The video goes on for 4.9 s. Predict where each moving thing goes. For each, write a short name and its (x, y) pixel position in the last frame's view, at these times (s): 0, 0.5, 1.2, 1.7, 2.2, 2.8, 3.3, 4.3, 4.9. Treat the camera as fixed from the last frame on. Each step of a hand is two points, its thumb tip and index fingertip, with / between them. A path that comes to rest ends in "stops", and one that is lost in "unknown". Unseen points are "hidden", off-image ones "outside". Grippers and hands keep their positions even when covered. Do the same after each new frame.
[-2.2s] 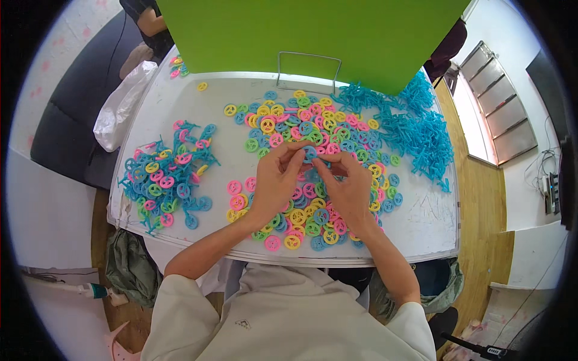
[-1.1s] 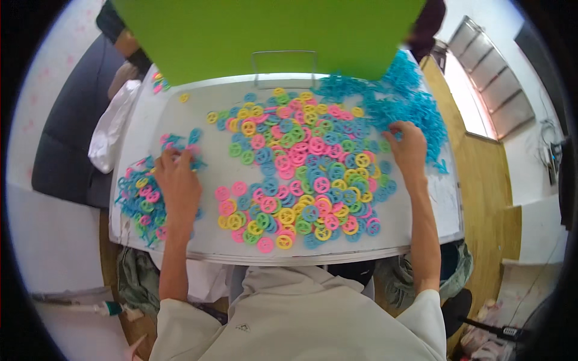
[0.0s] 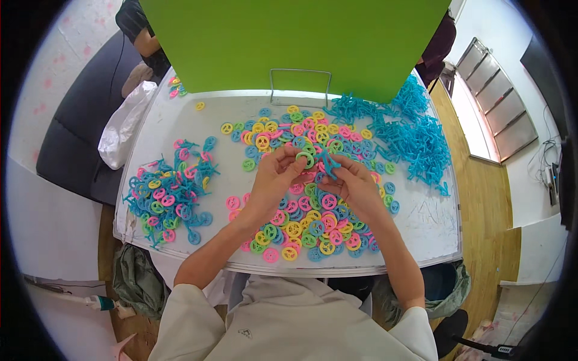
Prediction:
green plastic wheel: (249, 165) (249, 165) (249, 165) (249, 165) (249, 165) (249, 165) (251, 164) (307, 166) (312, 169)
teal plastic axle frame: (328, 163) (327, 164) (328, 169) (327, 167) (323, 167) (313, 174) (326, 163) stops
left hand: (303, 157)/(307, 152) (306, 160)/(309, 154) (306, 170)/(306, 167) (308, 165)/(306, 159) (306, 165)/(312, 155) (298, 158)/(305, 153) (249, 160)/(243, 154) (303, 165)/(312, 157) (304, 168)/(314, 156)
right hand: (333, 168)/(324, 159) (320, 175)/(320, 158) (324, 177)/(324, 172) (322, 171)/(324, 159) (321, 169)/(323, 165) (321, 180)/(317, 164) (327, 168)/(326, 158) (325, 167)/(324, 169) (325, 166)/(319, 174)

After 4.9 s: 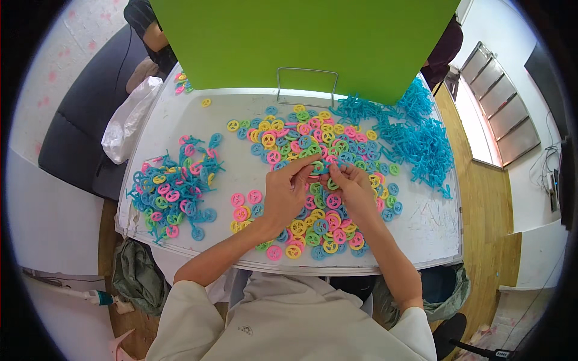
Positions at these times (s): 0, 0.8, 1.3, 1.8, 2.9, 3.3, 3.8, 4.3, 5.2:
teal plastic axle frame: (330, 167) (331, 166) (280, 166) (229, 168) stops
pink plastic wheel: hidden hidden hidden (270, 151) (309, 164) (305, 168) (305, 166) (311, 164) (317, 165)
teal plastic axle frame: hidden hidden hidden (396, 151) (335, 163) (324, 165) (325, 164) (323, 165) (325, 176)
left hand: (309, 167)/(319, 156) (313, 166)/(319, 156) (211, 147)/(215, 144) (271, 157)/(268, 147) (308, 161)/(310, 160) (306, 166)/(306, 164) (306, 165)/(304, 161) (306, 160)/(310, 153) (309, 164)/(310, 158)
right hand: (330, 165)/(324, 173) (330, 169)/(340, 170) (404, 156)/(401, 147) (392, 153)/(397, 146) (327, 166)/(328, 161) (318, 171)/(321, 165) (320, 167)/(318, 165) (321, 172)/(322, 166) (325, 179)/(320, 158)

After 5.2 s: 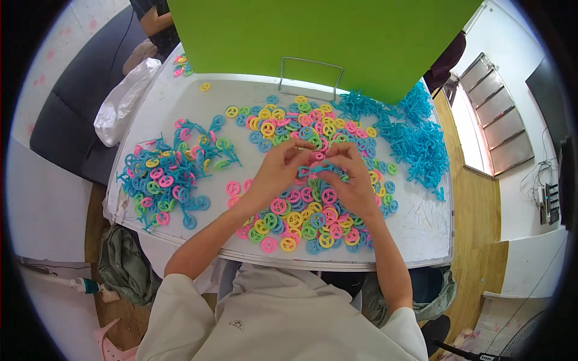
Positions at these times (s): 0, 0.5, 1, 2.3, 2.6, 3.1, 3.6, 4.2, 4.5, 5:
pink plastic wheel: hidden (306, 153) (302, 158) (317, 158) (316, 160) hidden hidden hidden hidden hidden
teal plastic axle frame: (325, 169) (332, 156) (322, 165) (335, 159) (334, 162) hidden hidden hidden hidden (217, 169)
blue plastic wheel: hidden hidden hidden hidden hidden hidden hidden (251, 132) (260, 132) (312, 145)
teal plastic axle frame: hidden hidden hidden hidden hidden hidden hidden (397, 180) (401, 175) (379, 146)
left hand: (309, 156)/(310, 150) (306, 154)/(303, 149) (303, 156)/(299, 152) (309, 156)/(317, 147) (309, 157)/(316, 148) (217, 143)/(222, 138) (223, 149)/(227, 142) (252, 139)/(250, 130) (262, 136)/(260, 128) (310, 146)/(312, 137)
right hand: (324, 172)/(321, 151) (336, 163)/(336, 152) (325, 170)/(323, 161) (326, 159)/(324, 161) (327, 164)/(333, 163) (414, 160)/(420, 150) (428, 161)/(430, 156) (409, 194)/(415, 183) (398, 182)/(407, 175) (378, 154)/(377, 152)

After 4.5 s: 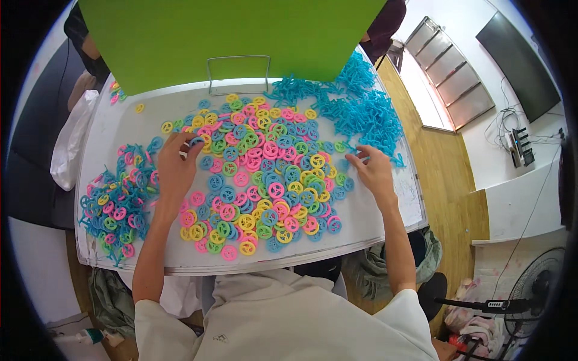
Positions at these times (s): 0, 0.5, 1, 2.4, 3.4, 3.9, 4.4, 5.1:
blue plastic wheel: (196, 142) (246, 144) (245, 151) (253, 154) hidden hidden hidden hidden
teal plastic axle frame: (352, 151) (319, 128) (266, 148) (265, 153) (266, 154) (260, 162) (261, 158) (264, 153)
left hand: (199, 145)/(195, 138) (243, 145)/(245, 135) (245, 149)/(251, 142) (246, 150)/(252, 142) (238, 153)/(234, 151) (243, 153)/(238, 152) stops
right hand: (351, 159)/(359, 149) (319, 136)/(319, 134) (260, 157)/(263, 157) (261, 157)/(267, 152) (269, 161)/(267, 150) (267, 167)/(262, 157) (264, 162)/(265, 153) (261, 157)/(263, 150)

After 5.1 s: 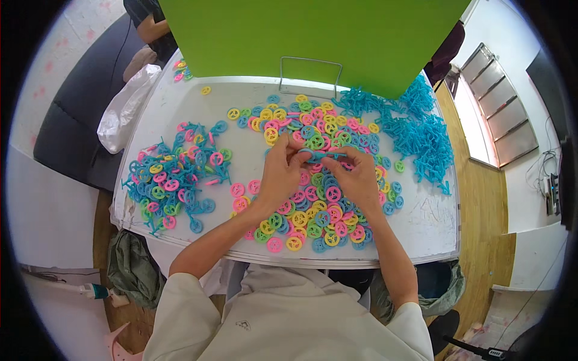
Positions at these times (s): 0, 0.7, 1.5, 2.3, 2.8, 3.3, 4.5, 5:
yellow plastic wheel: (234, 114) (234, 114) (234, 114) (234, 114) (234, 114) (234, 114) (313, 151) (314, 154)
teal plastic axle frame: hidden hidden hidden hidden hidden (436, 172) (335, 151) (335, 151)
left hand: (305, 151)/(304, 147) (300, 155)/(309, 146) (304, 151)/(312, 145) (215, 154)/(223, 147) (241, 127)/(246, 113) (228, 128)/(228, 114) (312, 149)/(314, 147) (310, 153)/(311, 150)
right hand: (324, 160)/(327, 153) (328, 156)/(323, 156) (328, 161)/(332, 154) (428, 168)/(440, 155) (440, 171)/(444, 161) (440, 162)/(436, 156) (330, 156)/(333, 147) (328, 155)/(334, 140)

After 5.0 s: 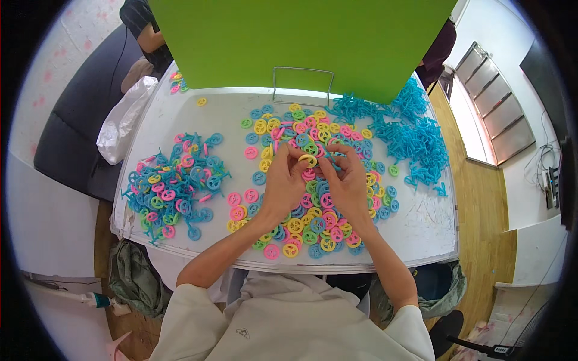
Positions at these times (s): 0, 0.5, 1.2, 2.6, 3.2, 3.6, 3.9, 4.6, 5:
yellow plastic wheel: (307, 162) (306, 158) (310, 154) hidden hidden hidden (325, 182) (325, 183) hidden
yellow plastic wheel: hidden hidden hidden (294, 158) (298, 164) (311, 161) (310, 164) (313, 163) (306, 160)
teal plastic axle frame: (329, 158) (325, 156) (324, 159) (321, 162) (318, 168) (329, 160) stops
left hand: (304, 160)/(305, 157) (303, 158)/(303, 150) (304, 156)/(305, 150) (291, 155)/(287, 152) (296, 160)/(295, 156) (299, 160)/(307, 154) (296, 165)/(308, 155) (300, 164)/(308, 155) (308, 162)/(311, 150)
right hand: (321, 161)/(327, 147) (320, 162)/(324, 148) (319, 162)/(320, 158) (324, 168)/(325, 158) (321, 173)/(320, 166) (325, 163)/(323, 163) (326, 161)/(319, 168) (327, 160)/(318, 168) (324, 166)/(327, 163)

